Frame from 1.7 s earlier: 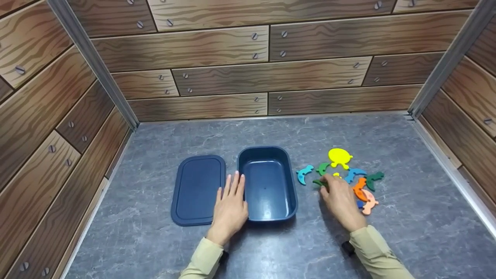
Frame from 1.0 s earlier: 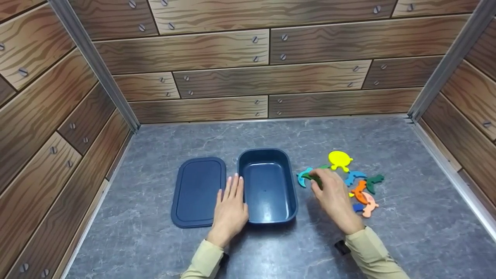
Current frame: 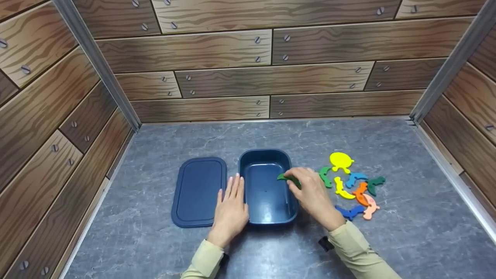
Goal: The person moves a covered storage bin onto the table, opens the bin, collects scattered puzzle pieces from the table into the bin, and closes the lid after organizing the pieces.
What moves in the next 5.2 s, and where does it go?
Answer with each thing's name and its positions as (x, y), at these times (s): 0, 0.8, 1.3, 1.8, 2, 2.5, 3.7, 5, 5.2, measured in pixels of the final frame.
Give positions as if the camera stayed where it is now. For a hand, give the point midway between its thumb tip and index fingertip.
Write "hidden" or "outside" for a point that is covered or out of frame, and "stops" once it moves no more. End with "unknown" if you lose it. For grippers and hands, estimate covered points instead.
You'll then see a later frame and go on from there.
green curved animal puzzle piece: (289, 178) (272, 182) (269, 197) stops
right hand: (292, 182) (276, 186) (271, 185) (280, 182) (285, 180) (300, 175) (311, 177) (310, 180) (310, 181)

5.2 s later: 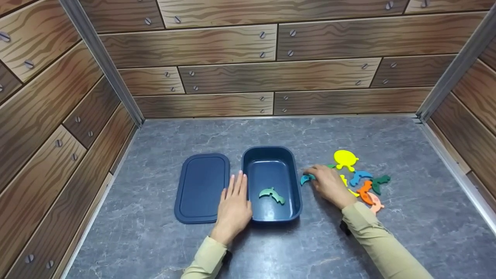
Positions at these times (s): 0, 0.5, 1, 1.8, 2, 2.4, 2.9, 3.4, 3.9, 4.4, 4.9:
turquoise curved animal puzzle piece: (308, 178) (308, 178) (312, 173) (311, 166) (310, 165) (305, 164) (296, 163) (287, 162) (277, 163) (272, 165) (270, 180)
right hand: (314, 179) (314, 180) (318, 176) (317, 170) (316, 170) (311, 169) (303, 167) (293, 166) (283, 168) (279, 168) (280, 163)

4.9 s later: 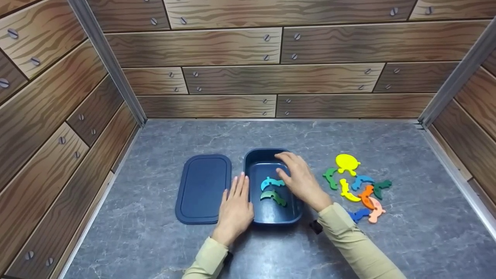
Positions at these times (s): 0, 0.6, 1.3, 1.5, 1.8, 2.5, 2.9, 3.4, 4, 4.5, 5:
right hand: (282, 166) (295, 165) (313, 167) (317, 167) (324, 166) (337, 165) (343, 164) (346, 169) stops

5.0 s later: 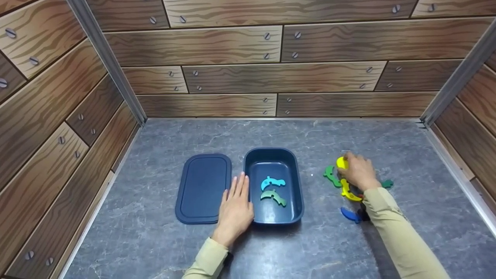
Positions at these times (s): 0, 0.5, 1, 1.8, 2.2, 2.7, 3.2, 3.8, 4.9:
yellow turtle puzzle piece: (345, 164) (344, 165) (340, 164) (326, 160) (321, 161) (310, 164) (298, 167) (282, 171) (269, 185)
right hand: (346, 167) (345, 168) (341, 166) (327, 163) (322, 165) (312, 167) (300, 171) (285, 177) (276, 178)

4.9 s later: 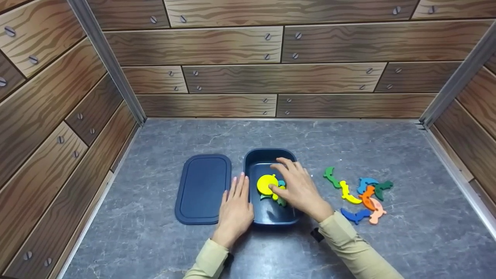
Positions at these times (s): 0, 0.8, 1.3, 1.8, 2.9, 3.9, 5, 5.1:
right hand: (276, 179) (304, 173) (319, 173) (327, 172) (334, 174) stops

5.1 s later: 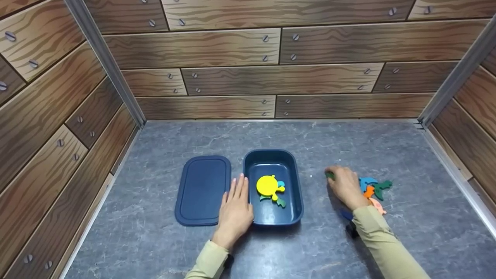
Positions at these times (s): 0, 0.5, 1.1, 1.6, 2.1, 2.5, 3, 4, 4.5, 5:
green curved animal puzzle piece: (330, 176) (328, 178) (323, 177) (318, 174) (309, 172) (303, 171) (294, 170) (275, 176) (270, 177) (276, 188)
right hand: (331, 177) (328, 178) (321, 176) (315, 174) (308, 173) (301, 173) (294, 172) (275, 176) stops

